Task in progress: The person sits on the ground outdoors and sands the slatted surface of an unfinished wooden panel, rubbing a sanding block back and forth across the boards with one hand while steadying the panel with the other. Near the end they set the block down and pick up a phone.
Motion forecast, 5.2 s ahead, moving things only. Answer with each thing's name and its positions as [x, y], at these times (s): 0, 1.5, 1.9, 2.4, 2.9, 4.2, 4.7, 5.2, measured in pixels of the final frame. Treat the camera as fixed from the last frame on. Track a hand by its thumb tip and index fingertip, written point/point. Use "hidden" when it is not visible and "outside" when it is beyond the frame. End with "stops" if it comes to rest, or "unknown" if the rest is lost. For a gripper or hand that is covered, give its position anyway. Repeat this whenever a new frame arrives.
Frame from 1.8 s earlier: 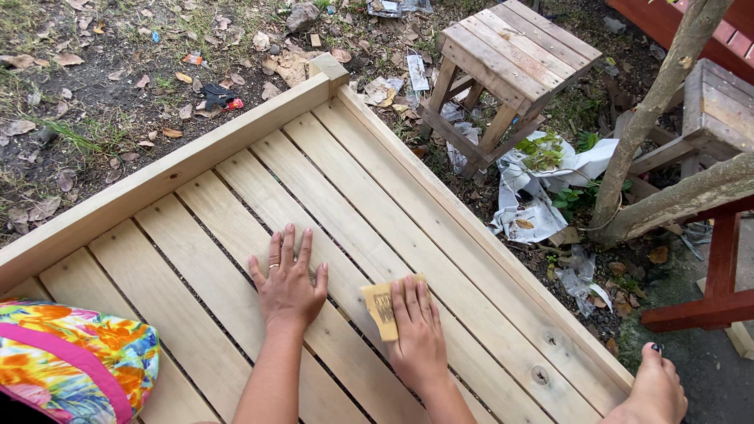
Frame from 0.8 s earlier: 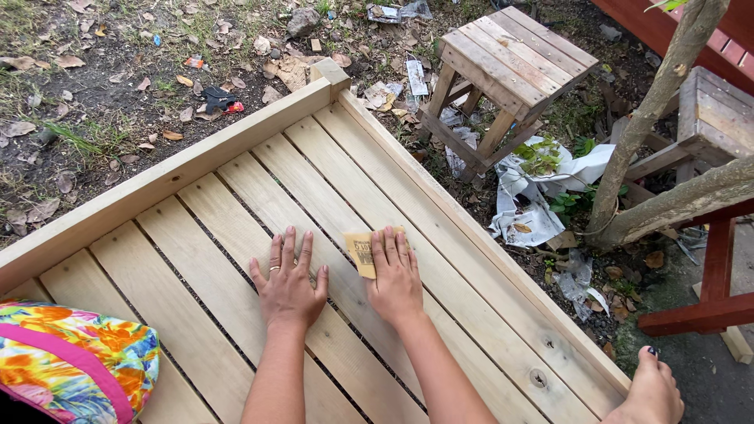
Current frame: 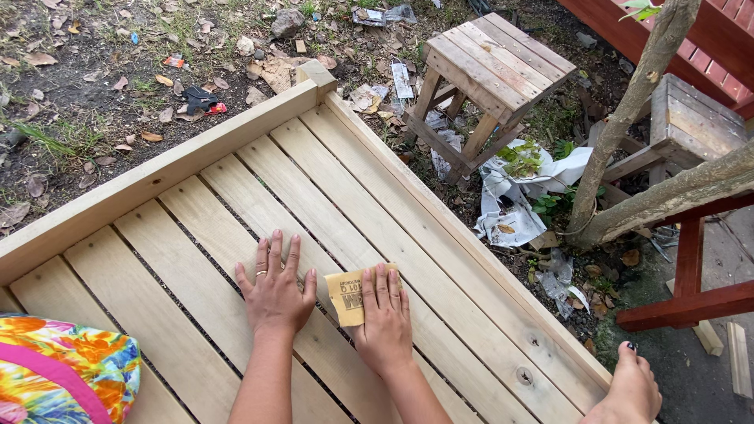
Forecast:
folded sandpaper sheet, tan with a dark gray side: [359, 294] [360, 302] [361, 298] [346, 261] [347, 255] [364, 273] [440, 216] [535, 222]
left hand: [310, 273]/[294, 236] [311, 273]/[295, 236] [311, 273]/[295, 237] [311, 272]/[295, 237] [311, 273]/[295, 237] [310, 270]/[295, 234] [354, 202]/[334, 166] [437, 198]/[415, 142]
right hand: [356, 309]/[370, 269] [362, 320]/[367, 277] [360, 313]/[365, 273] [345, 278]/[352, 239] [341, 274]/[350, 235] [366, 288]/[367, 261] [442, 230]/[445, 197] [532, 235]/[537, 190]

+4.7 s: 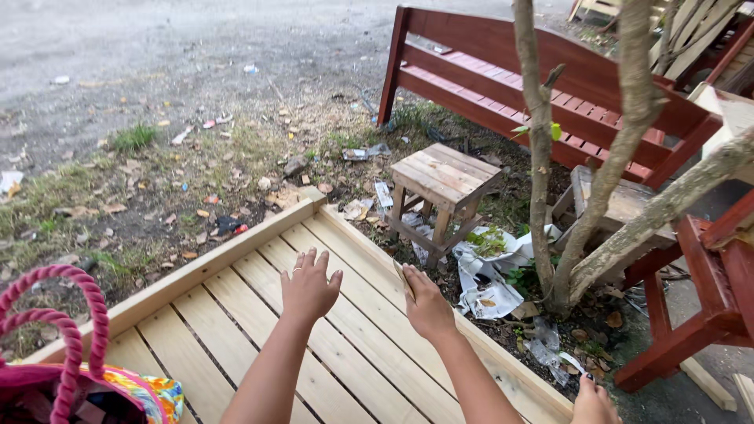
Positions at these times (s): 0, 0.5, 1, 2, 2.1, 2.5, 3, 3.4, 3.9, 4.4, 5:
folded sandpaper sheet, tan with a dark gray side: [404, 279] [454, 266] [469, 274] [466, 277] [465, 277] [451, 286] [427, 348] [357, 292] [412, 341] [348, 280] [493, 338]
left hand: [339, 273]/[325, 251] [384, 255]/[368, 225] [390, 258]/[375, 227] [390, 268]/[376, 244] [391, 269]/[377, 245] [380, 290]/[368, 271] [321, 325]/[309, 300] [311, 339]/[301, 306] stops
right hand: [406, 289]/[406, 266] [453, 275]/[451, 245] [465, 281]/[465, 252] [462, 284]/[462, 256] [462, 284]/[462, 256] [447, 295]/[449, 295] [419, 355]/[423, 336] [358, 309]/[357, 278] [408, 360]/[407, 330] [351, 294]/[353, 266] [472, 346]/[485, 322]

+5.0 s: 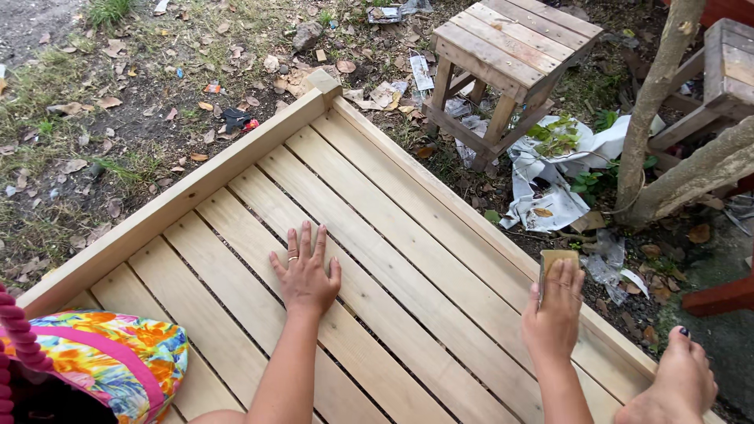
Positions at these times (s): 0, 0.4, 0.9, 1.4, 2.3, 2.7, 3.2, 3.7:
folded sandpaper sheet, tan with a dark gray side: [557, 274] [399, 170] [485, 244] [418, 177] [415, 180] [408, 185] [416, 198] [560, 156]
left hand: [334, 262]/[320, 226] [331, 267]/[317, 230] [357, 253]/[339, 218] [379, 254]/[367, 219] [376, 255]/[363, 219] [376, 255]/[363, 219] [376, 256]/[363, 221] [490, 172]/[476, 138]
right hand: [528, 281]/[549, 253] [399, 173]/[405, 147] [488, 257]/[482, 223] [414, 191]/[420, 165] [413, 191]/[423, 166] [406, 199]/[416, 168] [417, 210]/[418, 177] [562, 156]/[543, 162]

